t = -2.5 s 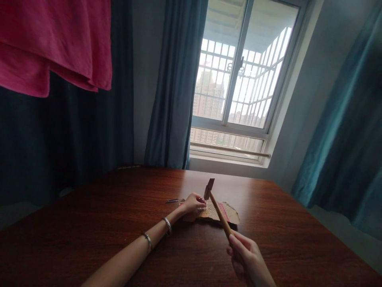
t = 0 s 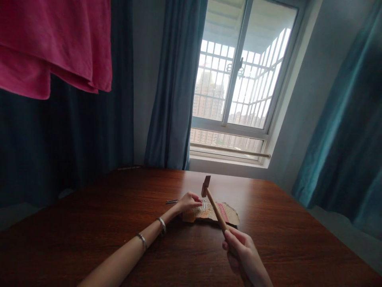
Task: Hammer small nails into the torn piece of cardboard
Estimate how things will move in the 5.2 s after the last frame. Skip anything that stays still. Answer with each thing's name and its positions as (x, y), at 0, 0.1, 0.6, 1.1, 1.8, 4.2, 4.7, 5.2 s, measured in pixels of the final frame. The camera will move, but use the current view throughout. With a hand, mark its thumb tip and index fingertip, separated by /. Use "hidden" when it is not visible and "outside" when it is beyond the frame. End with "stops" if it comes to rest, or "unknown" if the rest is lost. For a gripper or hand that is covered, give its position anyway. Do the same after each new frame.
wooden-handled hammer: (217, 213) (217, 213) (215, 215) (216, 217) (215, 216) hidden (274, 237) (275, 239)
small metal nail: hidden hidden hidden hidden hidden (174, 201) (177, 199) (185, 197)
left hand: (203, 205)/(201, 204) (202, 205)/(201, 204) (202, 205)/(201, 206) (202, 205)/(200, 206) (201, 206)/(200, 207) (173, 199)/(173, 200) (173, 200)/(173, 200) unknown

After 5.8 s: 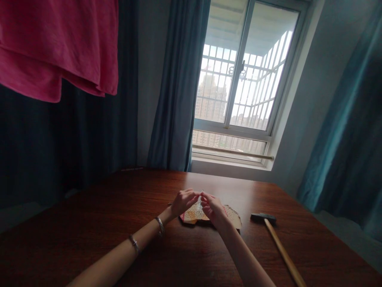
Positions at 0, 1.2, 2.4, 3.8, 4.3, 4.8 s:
wooden-handled hammer: (276, 240) (276, 240) (276, 240) (279, 243) (260, 231) (239, 217)
small metal nail: (199, 195) (210, 206) stops
left hand: (197, 198)/(200, 196) (207, 207)/(208, 206) (208, 206)/(208, 207) (210, 206)/(211, 205) stops
right hand: (203, 191)/(201, 196) (212, 203)/(210, 203) (212, 206)/(209, 207) (272, 238)/(273, 232) unknown

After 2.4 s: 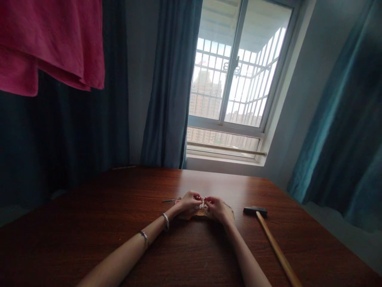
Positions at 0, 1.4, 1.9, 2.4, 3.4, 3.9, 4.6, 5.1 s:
wooden-handled hammer: (269, 235) (268, 233) (251, 223) (230, 211) (215, 213) (216, 213) (222, 213) (216, 212)
right hand: (205, 202)/(203, 202) (263, 229)/(263, 223) unknown

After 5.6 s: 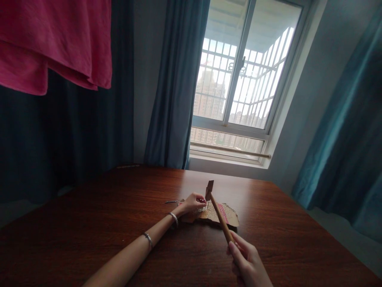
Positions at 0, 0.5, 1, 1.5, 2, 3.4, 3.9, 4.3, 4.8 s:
wooden-handled hammer: (221, 219) (221, 220) (222, 220) (238, 221) (271, 239) stops
small metal nail: hidden hidden hidden hidden hidden (174, 202) (180, 198) (187, 201) (197, 207)
left hand: (206, 205)/(206, 205) (206, 205)/(206, 206) (206, 206)/(205, 206) (206, 206)/(206, 206) (203, 197)/(204, 193) (172, 203)/(172, 204) (180, 199)/(179, 201) unknown
right hand: (229, 241)/(225, 233) (230, 243)/(226, 233) (230, 243)/(227, 234) (247, 247)/(245, 236) (283, 264)/(285, 255) (286, 272)/(281, 263) (273, 253)/(269, 243) (212, 219)/(206, 215) (202, 214)/(197, 210)

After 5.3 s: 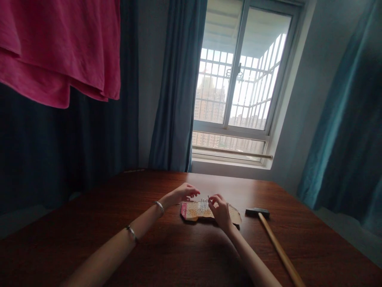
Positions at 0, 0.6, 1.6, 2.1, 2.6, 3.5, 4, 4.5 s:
left hand: (199, 193)/(199, 196) (208, 193)/(210, 195) (211, 201)/(212, 200) (211, 204)/(211, 204) stops
right hand: (211, 202)/(209, 202) (216, 200)/(215, 203) (214, 205)/(213, 209) (215, 207)/(213, 209) (214, 206)/(212, 208) (268, 231)/(269, 228) unknown

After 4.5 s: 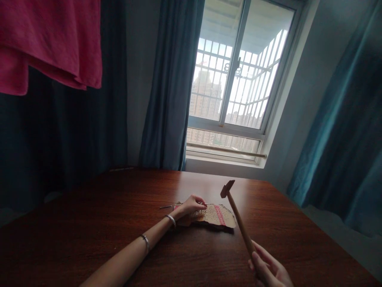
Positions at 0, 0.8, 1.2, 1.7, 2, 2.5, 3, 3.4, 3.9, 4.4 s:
wooden-handled hammer: hidden (223, 222) (223, 223) (223, 223) (223, 224) (222, 222) (221, 222) (246, 227) (265, 239) (264, 239)
left hand: (206, 209)/(206, 207) (207, 209)/(207, 208) (207, 209)/(207, 208) (206, 209)/(206, 208) (206, 210)/(206, 208) (206, 210)/(206, 209) (206, 210)/(206, 209) (206, 203)/(207, 203) (195, 185)/(199, 191) (174, 191)/(174, 194)

